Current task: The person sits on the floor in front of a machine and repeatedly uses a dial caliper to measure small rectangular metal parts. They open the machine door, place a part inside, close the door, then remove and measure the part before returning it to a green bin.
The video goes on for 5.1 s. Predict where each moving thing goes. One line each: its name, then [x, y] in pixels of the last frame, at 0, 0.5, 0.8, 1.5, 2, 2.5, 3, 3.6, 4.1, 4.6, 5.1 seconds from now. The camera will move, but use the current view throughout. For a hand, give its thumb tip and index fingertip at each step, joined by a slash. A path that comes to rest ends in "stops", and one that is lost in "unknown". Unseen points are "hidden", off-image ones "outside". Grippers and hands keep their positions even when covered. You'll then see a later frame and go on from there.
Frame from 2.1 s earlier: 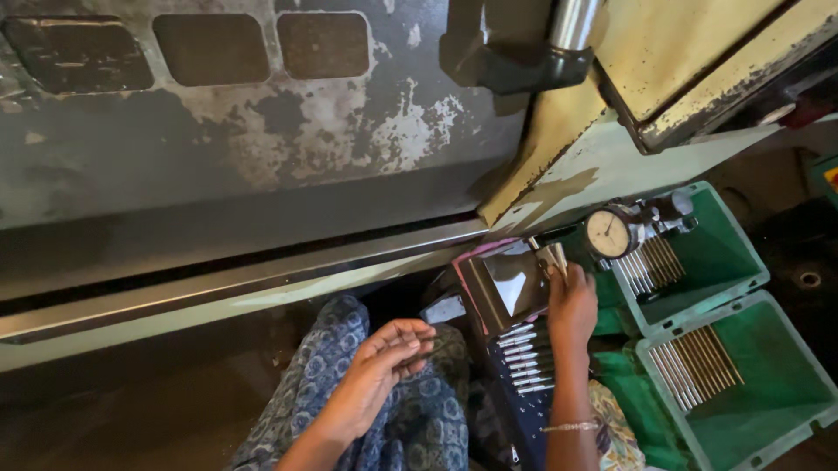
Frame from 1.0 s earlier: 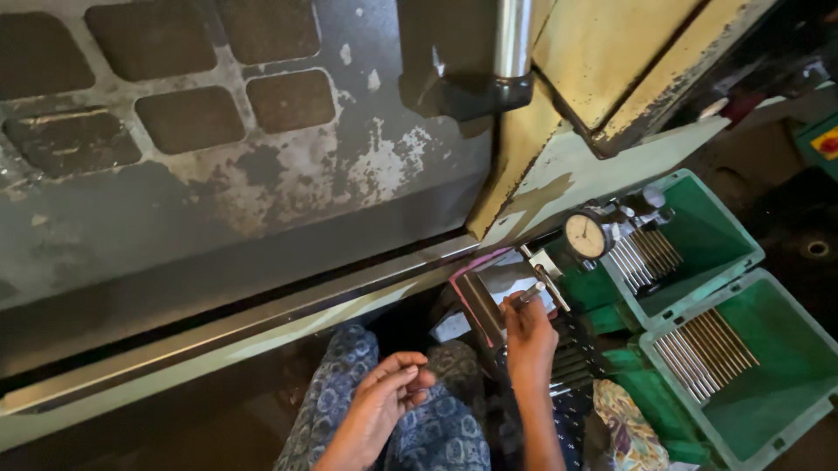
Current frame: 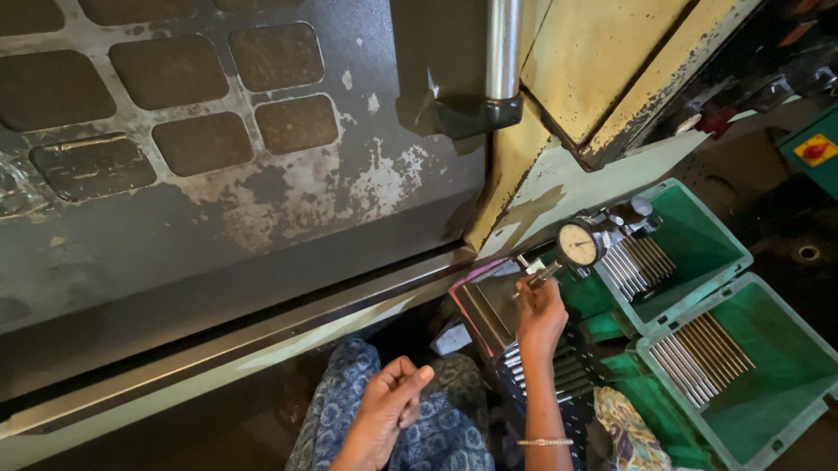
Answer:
machined steel rod: [541, 276] [558, 308] [613, 307] [623, 259] hidden hidden hidden hidden hidden hidden hidden
plain steel rod: hidden hidden hidden hidden hidden [584, 404] [589, 402] [590, 395] [589, 426] [559, 414] [498, 340]
left hand: [424, 370]/[411, 387] [407, 361]/[401, 378] [414, 356]/[409, 368] [545, 429]/[539, 406] [542, 413]/[537, 410] [589, 414]/[589, 391] [593, 415]/[588, 397] [524, 366]/[512, 392] [588, 424]/[587, 415] [534, 406]/[537, 412] [457, 315]/[484, 332]
right hand: [522, 288]/[527, 284] [531, 313]/[533, 306] [607, 303]/[598, 298] [616, 253]/[612, 260] [573, 388]/[564, 394] [601, 367]/[582, 379] [611, 373]/[580, 367] [590, 395]/[588, 376] [560, 365]/[539, 369] [566, 357]/[545, 356] [543, 347]/[525, 335]

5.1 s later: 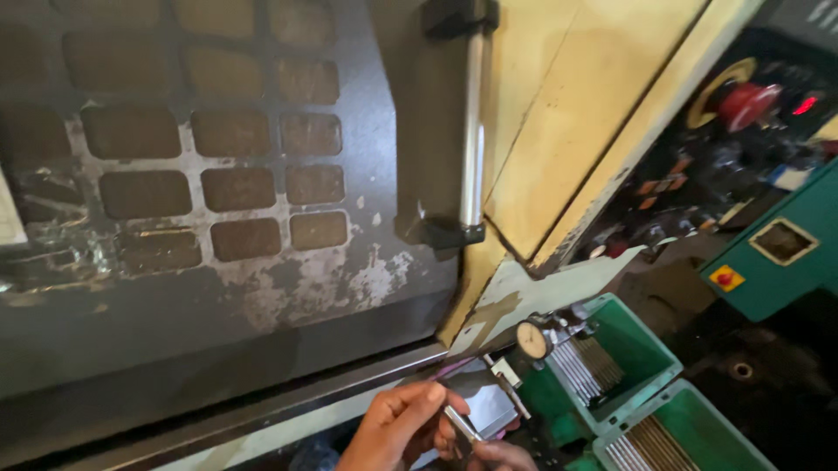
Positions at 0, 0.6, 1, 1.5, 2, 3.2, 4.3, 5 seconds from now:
plain steel rod: [467, 430] [474, 398] [499, 383] [548, 372] [510, 373] [489, 383] [471, 400] [467, 409]
left hand: [434, 395]/[456, 412] [468, 363]/[472, 386] [480, 347]/[491, 362] [499, 168]/[477, 151] [491, 170]/[473, 167] [490, 169]/[469, 161] [485, 169]/[468, 168] [484, 169]/[467, 169]
right hand: [508, 445]/[492, 433] [513, 412]/[495, 402] [526, 401]/[504, 389] [579, 381]/[551, 350] [537, 371]/[502, 394] [513, 383]/[490, 378] [488, 390]/[467, 388] [477, 391]/[456, 389]

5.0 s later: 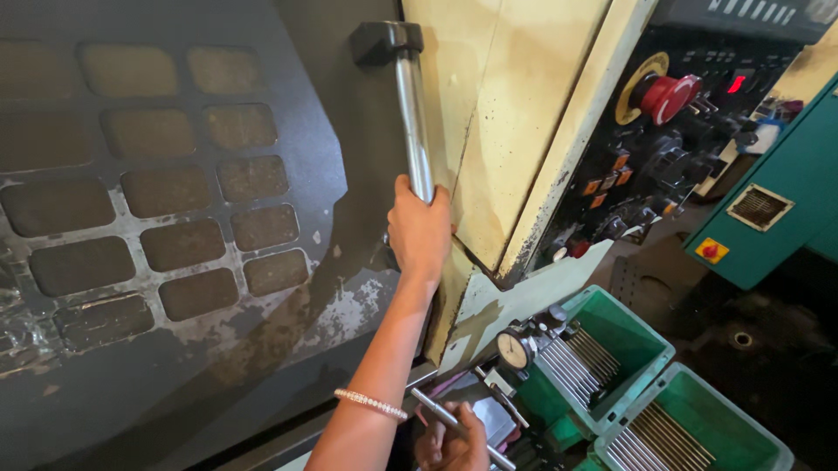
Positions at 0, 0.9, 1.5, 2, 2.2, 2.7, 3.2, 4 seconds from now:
plain steel rod: [461, 429] [472, 439] [474, 446] [476, 453] [473, 452] stops
right hand: [469, 409]/[448, 409] [479, 419]/[457, 417] [484, 422]/[462, 421] [489, 431]/[461, 424] [484, 431]/[457, 428] stops

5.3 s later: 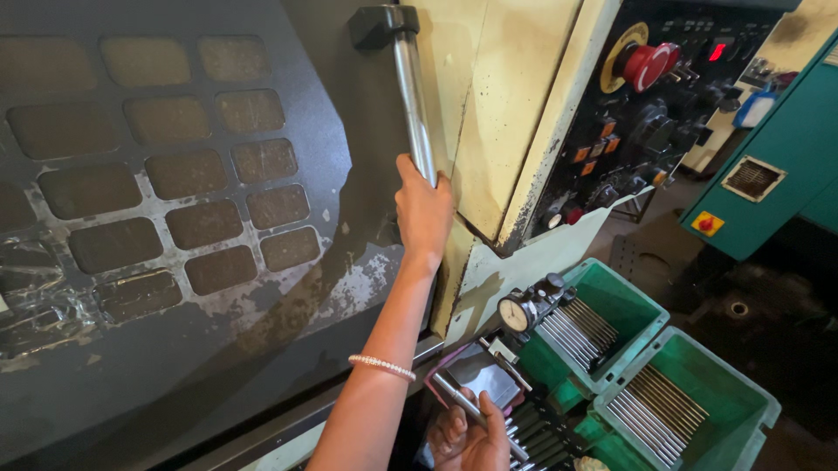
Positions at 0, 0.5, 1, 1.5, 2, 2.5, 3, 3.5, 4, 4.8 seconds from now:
plain steel rod: [479, 416] [479, 416] [479, 418] [478, 417] [476, 419] [483, 409] [493, 423] [497, 420] [499, 416] [492, 420]
right hand: [488, 395]/[463, 394] [489, 395]/[464, 394] [487, 396]/[461, 393] [485, 396]/[460, 394] [482, 398]/[457, 396] [486, 403]/[479, 384] [505, 405]/[479, 410] [498, 403]/[482, 384] [496, 400]/[486, 378] [492, 402]/[473, 384]

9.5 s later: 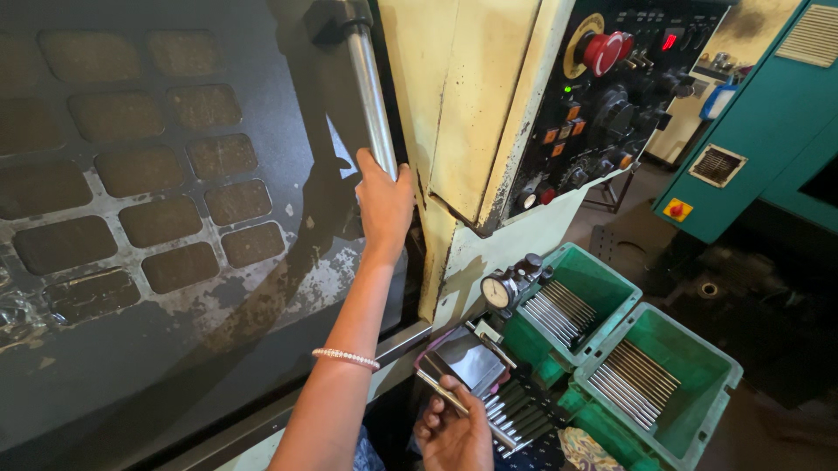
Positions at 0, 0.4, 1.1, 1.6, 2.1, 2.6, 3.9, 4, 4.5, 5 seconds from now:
grey sliding machine door: [156, 198] [158, 201] [153, 209] outside outside outside outside outside outside outside
plain steel rod: [465, 408] [469, 410] [488, 397] [472, 368] [353, 319] [226, 270] [190, 241] [191, 239] [191, 237] [171, 247]
machined steel rod: hidden hidden hidden hidden [135, 234] [171, 236] [186, 228] [203, 232] [198, 227] [192, 231]
left hand: [405, 165]/[380, 159] [405, 166]/[383, 159] [369, 179]/[345, 168] [203, 234]/[168, 211] outside outside [27, 300]/outside [30, 299]/outside [27, 296]/outside outside
right hand: [464, 388]/[444, 382] [467, 395]/[452, 378] [488, 380]/[470, 367] [476, 351]/[464, 353] [360, 291]/[328, 310] [210, 226]/[202, 239] [201, 222]/[212, 231] [204, 219]/[216, 225] [196, 231]/[201, 226] [184, 241]/[188, 238]

